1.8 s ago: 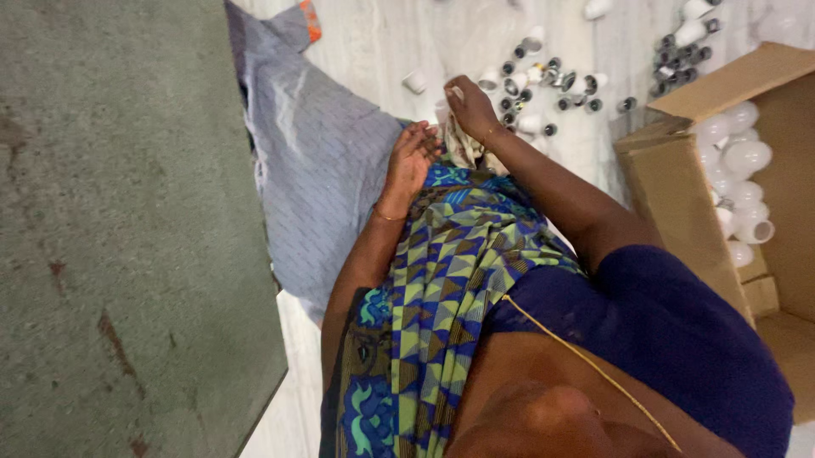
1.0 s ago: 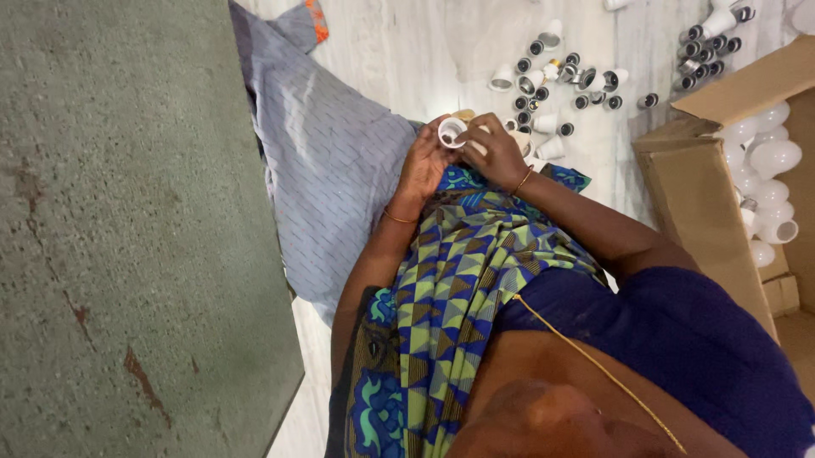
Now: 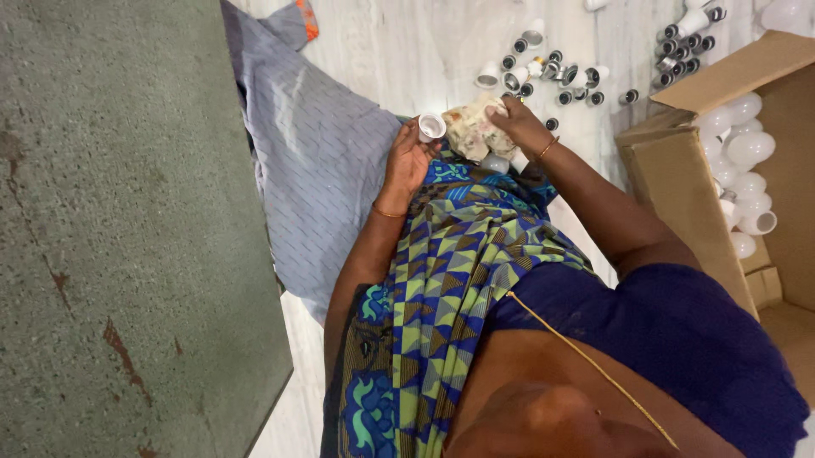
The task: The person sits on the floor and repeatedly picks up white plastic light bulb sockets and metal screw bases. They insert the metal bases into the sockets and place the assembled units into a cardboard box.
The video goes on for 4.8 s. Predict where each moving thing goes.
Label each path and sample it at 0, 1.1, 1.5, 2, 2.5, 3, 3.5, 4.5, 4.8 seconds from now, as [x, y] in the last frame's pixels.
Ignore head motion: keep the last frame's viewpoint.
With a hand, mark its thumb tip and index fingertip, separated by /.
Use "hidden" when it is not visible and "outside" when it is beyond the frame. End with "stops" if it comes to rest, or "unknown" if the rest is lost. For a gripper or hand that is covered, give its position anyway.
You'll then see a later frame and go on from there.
stained cream cloth rag: [478, 129] [453, 127] [457, 129] [448, 127] [444, 134] [458, 128] [449, 127] [483, 139] [483, 139]
white plastic bulb socket: [430, 127] [430, 131] [425, 127] [425, 136] [422, 138] [440, 136] [430, 132] [456, 153] [632, 67]
left hand: [412, 126]/[420, 119] [435, 134]/[436, 120] [410, 123]/[426, 121] [426, 136]/[436, 135] [436, 143]/[433, 125] [442, 145]/[435, 125] [438, 142]/[428, 121] [445, 156]/[440, 136] [438, 146]/[437, 136]
right hand: [487, 112]/[493, 115] [442, 147]/[441, 139] [460, 135]/[458, 130] [446, 135]/[443, 117] [454, 146]/[449, 129] [456, 137]/[459, 116] [450, 150]/[450, 125] [451, 170]/[446, 135] [611, 85]/[642, 50]

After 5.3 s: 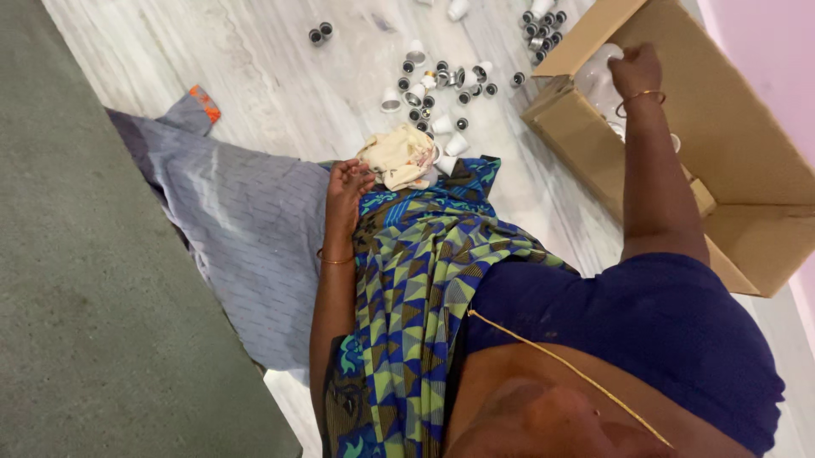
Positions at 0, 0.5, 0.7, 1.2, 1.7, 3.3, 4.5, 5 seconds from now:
white plastic bulb socket: [457, 9] [457, 9] [457, 9] [457, 9] [457, 9] [368, 154] [347, 164] [344, 164]
left hand: [356, 168]/[357, 162] [353, 168]/[351, 159] [350, 162]/[351, 155] [352, 164]/[354, 155] [343, 167]/[348, 160] [345, 164]/[354, 153] [334, 165]/[341, 157] [332, 166]/[339, 156]
right hand: [608, 56]/[624, 47] [639, 376]/[544, 336] [651, 392]/[631, 426] [478, 219]/[475, 213] outside [382, 147]/[369, 134] [406, 158]/[408, 151] [402, 165]/[411, 155]

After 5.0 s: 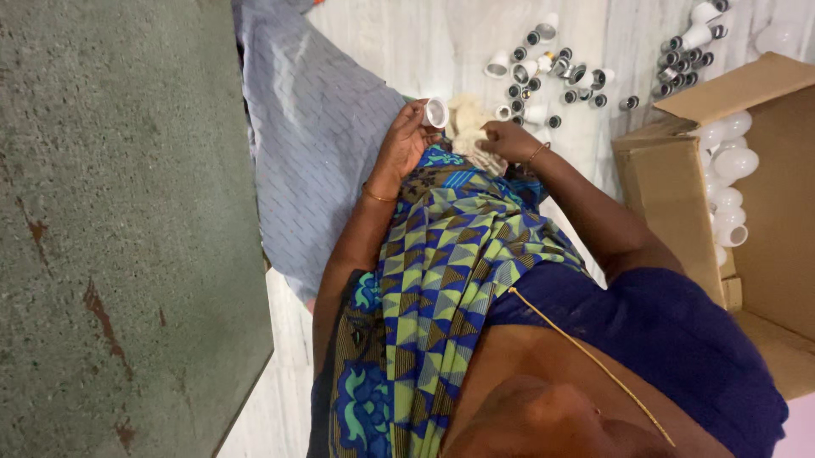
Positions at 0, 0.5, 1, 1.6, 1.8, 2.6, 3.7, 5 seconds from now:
stained cream cloth rag: [472, 134] [468, 111] [465, 114] [472, 119] [473, 99] [468, 115] [473, 134] [473, 134]
white plastic bulb socket: [434, 113] [439, 117] [450, 119] [444, 115] [450, 137] [468, 120] [811, 134] hidden
left hand: [419, 110]/[429, 103] [437, 121]/[438, 105] [430, 116]/[436, 116] [417, 104]/[430, 123] [425, 113]/[436, 128] [442, 126]/[430, 100] [448, 134]/[448, 125] [444, 125]/[446, 119]
right hand: [479, 140]/[490, 134] [453, 129]/[446, 122] [443, 134]/[441, 129] [461, 126]/[461, 115] [455, 134]/[455, 120] [451, 135]/[451, 136] [771, 131]/[814, 118] outside

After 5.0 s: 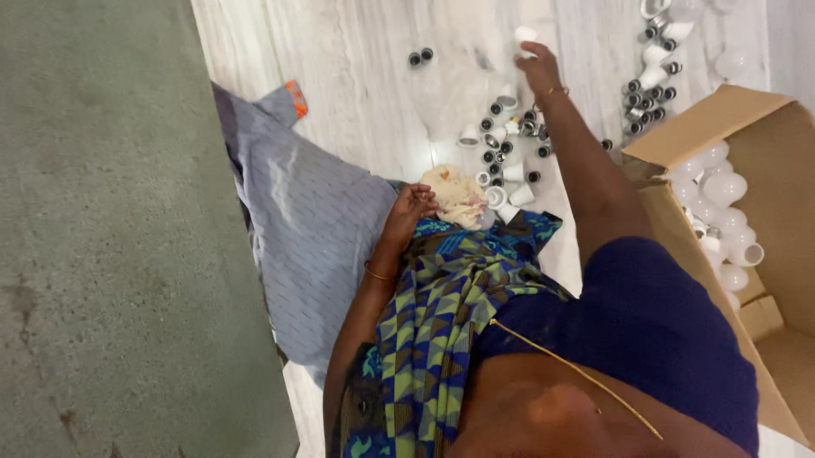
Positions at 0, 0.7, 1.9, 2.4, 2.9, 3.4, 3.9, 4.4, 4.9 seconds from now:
stained cream cloth rag: [455, 196] [456, 189] [432, 190] [432, 179] [434, 173] [434, 171] [442, 180] [469, 179] [469, 179]
white plastic bulb socket: [525, 41] [409, 180] [424, 185] [412, 183] [419, 191] [426, 193] [419, 184] [428, 193] [758, 148]
left hand: [425, 195]/[427, 188] [400, 181]/[405, 172] [428, 193]/[426, 179] [408, 187]/[407, 179] [426, 200]/[419, 188] [425, 202]/[418, 185] [424, 197]/[412, 179] [416, 194]/[420, 190] [412, 192]/[418, 185]
right hand: [510, 63]/[514, 45] [462, 185]/[458, 168] [435, 214]/[425, 191] [446, 210]/[437, 191] [435, 192]/[432, 174] [439, 195]/[434, 180] [443, 203]/[448, 181] [442, 213]/[440, 180] [735, 160]/[781, 145]

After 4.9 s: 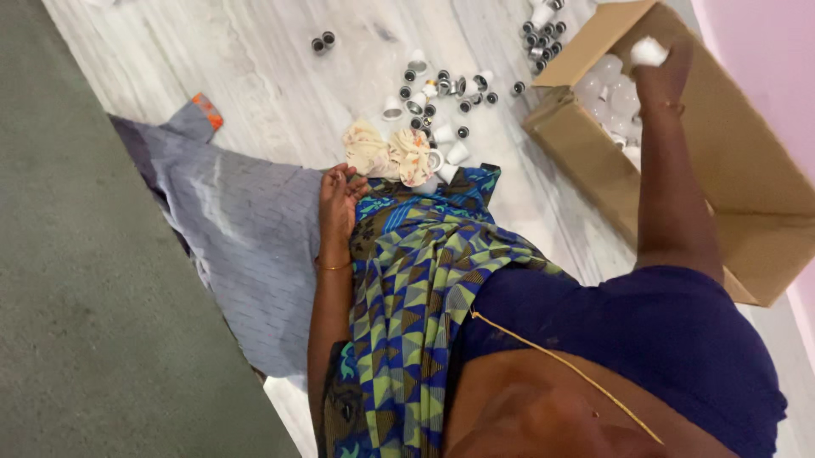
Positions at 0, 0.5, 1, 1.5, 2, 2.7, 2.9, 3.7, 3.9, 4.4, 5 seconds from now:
stained cream cloth rag: [387, 151] [387, 151] [387, 151] [387, 151] [387, 151] [387, 151] [375, 146] [353, 140] [354, 143] [355, 148] [347, 162]
white plastic bulb socket: [648, 52] [634, 47] [598, 98] stops
white plastic bulb socket: [467, 87] [467, 87] [467, 87] [467, 87] [456, 87] [358, 171] [349, 165] [355, 166] [358, 167] [345, 168] [334, 175]
left hand: [339, 172]/[344, 165] [337, 174]/[341, 167] [332, 174]/[338, 167] [330, 172]/[336, 166] [331, 171]/[337, 164] [348, 174]/[349, 173] [341, 172]/[341, 171] [355, 176]/[353, 174] [360, 176]/[358, 172] [338, 168]/[339, 164] [336, 172]/[335, 165]
right hand: [631, 68]/[666, 44] [623, 56]/[634, 35] [470, 89]/[460, 64] [462, 98]/[457, 72] [470, 96]/[455, 72] [367, 185]/[357, 155] [405, 154]/[413, 135] [356, 185]/[351, 159] [363, 181]/[357, 161] [375, 153]/[366, 149] [354, 173]/[348, 161]

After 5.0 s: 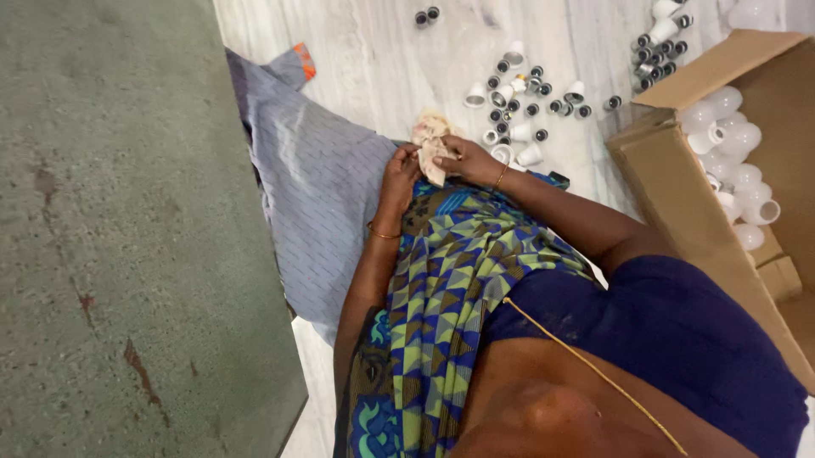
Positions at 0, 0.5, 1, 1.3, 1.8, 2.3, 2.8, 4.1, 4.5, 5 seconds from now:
stained cream cloth rag: [434, 145] [441, 143] [443, 144] [446, 149] [450, 135] [464, 148] [464, 148] [464, 148] [457, 150] [440, 148]
white plastic bulb socket: [418, 155] [427, 161] [429, 164] [422, 161] [425, 151] [509, 141] [732, 129] hidden hidden hidden
white plastic bulb socket: [513, 53] [513, 53] [513, 53] [513, 53] [513, 53] [513, 53] [513, 53] [421, 161] [419, 149] [424, 155]
left hand: [418, 154]/[418, 147] [424, 154]/[427, 151] [425, 158]/[434, 151] [425, 157]/[431, 153] [429, 160]/[418, 145] [442, 167]/[439, 152] [437, 157]/[437, 148] [408, 142]/[419, 134] [407, 146]/[412, 136] [427, 155]/[423, 139]
right hand: [437, 158]/[434, 146] [441, 187]/[440, 173] [442, 191]/[437, 176] [436, 185]/[428, 167] [459, 173]/[452, 143] [502, 157]/[510, 127] [712, 119]/[739, 116] [460, 111]/[454, 96] [454, 121]/[457, 120] [437, 177]/[431, 156]

